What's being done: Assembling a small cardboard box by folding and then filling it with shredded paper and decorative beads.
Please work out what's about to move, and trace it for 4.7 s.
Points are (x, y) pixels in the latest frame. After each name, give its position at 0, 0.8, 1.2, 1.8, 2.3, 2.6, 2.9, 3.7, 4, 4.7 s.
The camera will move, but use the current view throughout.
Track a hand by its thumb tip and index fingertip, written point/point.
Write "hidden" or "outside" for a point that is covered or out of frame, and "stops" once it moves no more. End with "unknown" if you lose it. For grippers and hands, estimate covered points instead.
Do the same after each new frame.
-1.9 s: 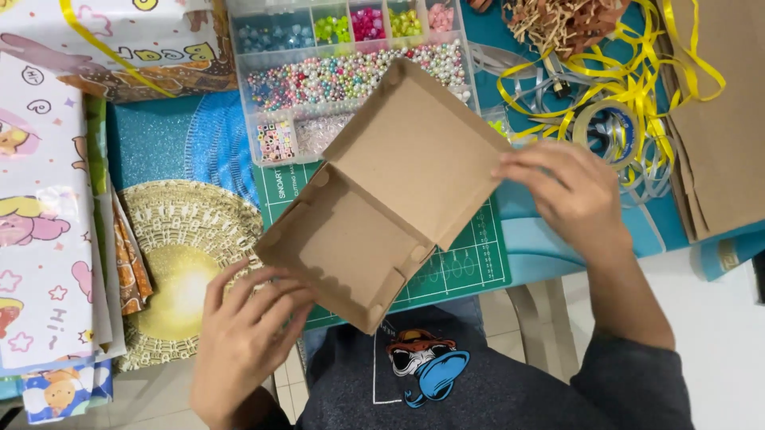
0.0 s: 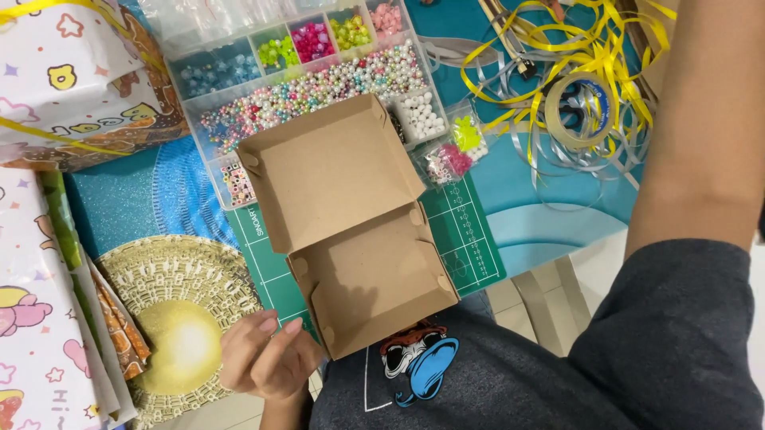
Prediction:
bunch of rust-brown shredded paper: hidden hidden hidden (504, 266) (354, 300) (360, 287) (365, 279) (376, 281) (367, 276) (378, 275)
left hand: (271, 321)/(293, 324) (287, 304)/(298, 306) (285, 304)/(298, 305) (265, 358)/(256, 268) (290, 347)/(289, 278) (381, 357)/(349, 310) (406, 350)/(360, 304) (339, 345)/(330, 322) (401, 344)/(381, 295) (403, 329)/(382, 289)

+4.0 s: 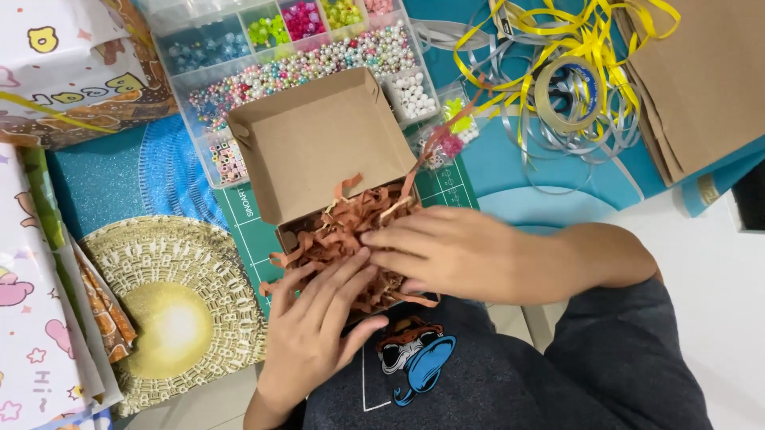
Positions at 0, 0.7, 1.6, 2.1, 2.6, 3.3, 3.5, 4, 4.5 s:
brown cardboard box with hinged lid: (338, 195) (338, 195) (338, 195) (338, 195) (338, 195) (338, 195) (338, 195) (338, 195) (364, 190)
bunch of rust-brown shredded paper: (356, 248) (367, 247) (356, 263) (366, 253) (359, 253) (356, 253) (358, 248) (361, 245) (377, 248)
left hand: (390, 317)/(370, 269) (392, 305)/(372, 264) (294, 291)/(273, 253) (317, 320)/(294, 270) (335, 305)/(334, 291) (308, 323)/(292, 298) (299, 320)/(285, 314) (334, 283)/(351, 260) (328, 252)/(336, 243)
right hand: (404, 289)/(372, 253) (491, 65)/(491, 62) (364, 260)/(324, 239) (474, 279)/(449, 254) (416, 271)/(401, 267) (381, 287)/(330, 293) (415, 279)/(334, 279) (416, 247)/(393, 244) (408, 278)/(428, 277)

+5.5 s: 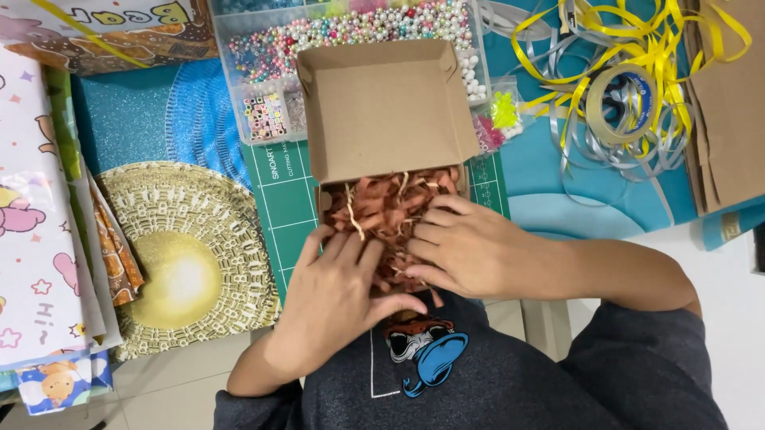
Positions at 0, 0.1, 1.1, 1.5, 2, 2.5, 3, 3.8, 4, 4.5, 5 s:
bunch of rust-brown shredded paper: (392, 229) (391, 231) (399, 229) (399, 233) (389, 247) (395, 234) (396, 236) (391, 237) (391, 237) (391, 237) (383, 229)
left hand: (431, 312)/(377, 251) (425, 306)/(362, 252) (413, 361)/(379, 268) (418, 329)/(365, 274) (348, 362)/(353, 285) (326, 324)/(326, 256) (334, 227)/(311, 214) (326, 216)/(310, 224) (343, 233)/(331, 228) (324, 268)/(322, 260) (427, 340)/(385, 259)
right hand: (407, 273)/(418, 252) (414, 272)/(432, 256) (449, 270)/(427, 249) (429, 278)/(437, 264) (382, 246)/(351, 227) (459, 232)/(437, 212) (466, 233)/(435, 219) (466, 198)/(463, 189) (448, 184)/(464, 177) (451, 187)/(459, 181) (406, 248)/(390, 246)

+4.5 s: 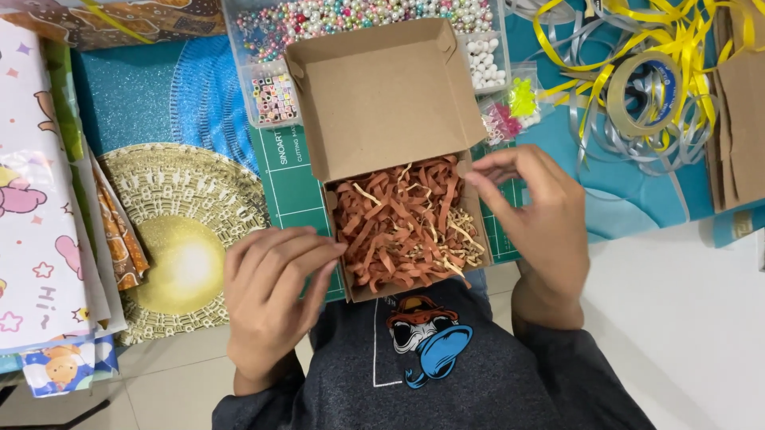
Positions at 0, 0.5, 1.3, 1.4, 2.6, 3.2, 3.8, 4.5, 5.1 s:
small bag of neon yellow beads: (522, 97) (522, 97) (522, 97) (522, 97) (522, 97) (522, 97) (522, 97) (528, 105) (533, 155)
left hand: (336, 256)/(335, 248) (440, 331)/(397, 248) (433, 311)/(376, 251) (433, 308)/(375, 254) (366, 270)/(344, 220) (397, 330)/(372, 304) (414, 306)/(387, 253) (397, 328)/(374, 265) (312, 323)/(318, 299)
right hand: (468, 175)/(477, 169) (420, 237)/(403, 234) (422, 271)/(444, 253) (425, 272)/(445, 252) (460, 242)/(430, 242) (468, 278)/(460, 264) (445, 256)/(426, 244) (523, 92)/(530, 71) (556, 143)/(560, 146)

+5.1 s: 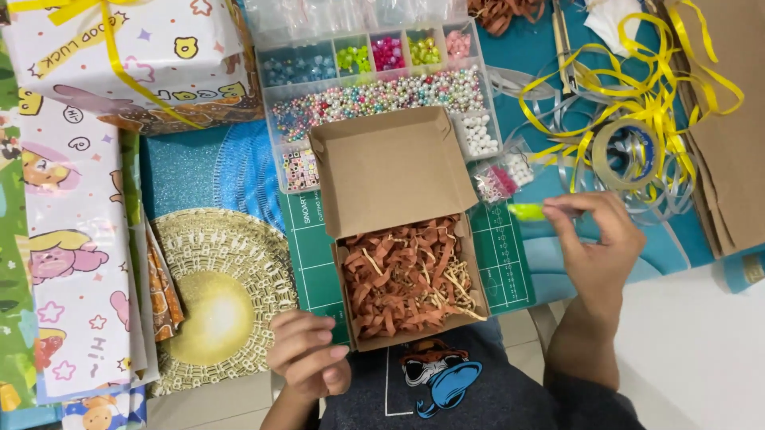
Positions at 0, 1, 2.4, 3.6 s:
small bag of neon yellow beads: (527, 211) (372, 264) (373, 245) (373, 245)
small bag of white letter beads: (489, 186) (489, 186) (493, 184) (438, 234)
left hand: (332, 369)/(337, 346) (393, 356)/(393, 331) (389, 386)/(398, 347) (379, 376)/(389, 346)
right hand: (546, 201)/(550, 204) (356, 254)/(355, 247) (495, 183)/(507, 171) (442, 224)/(439, 219)

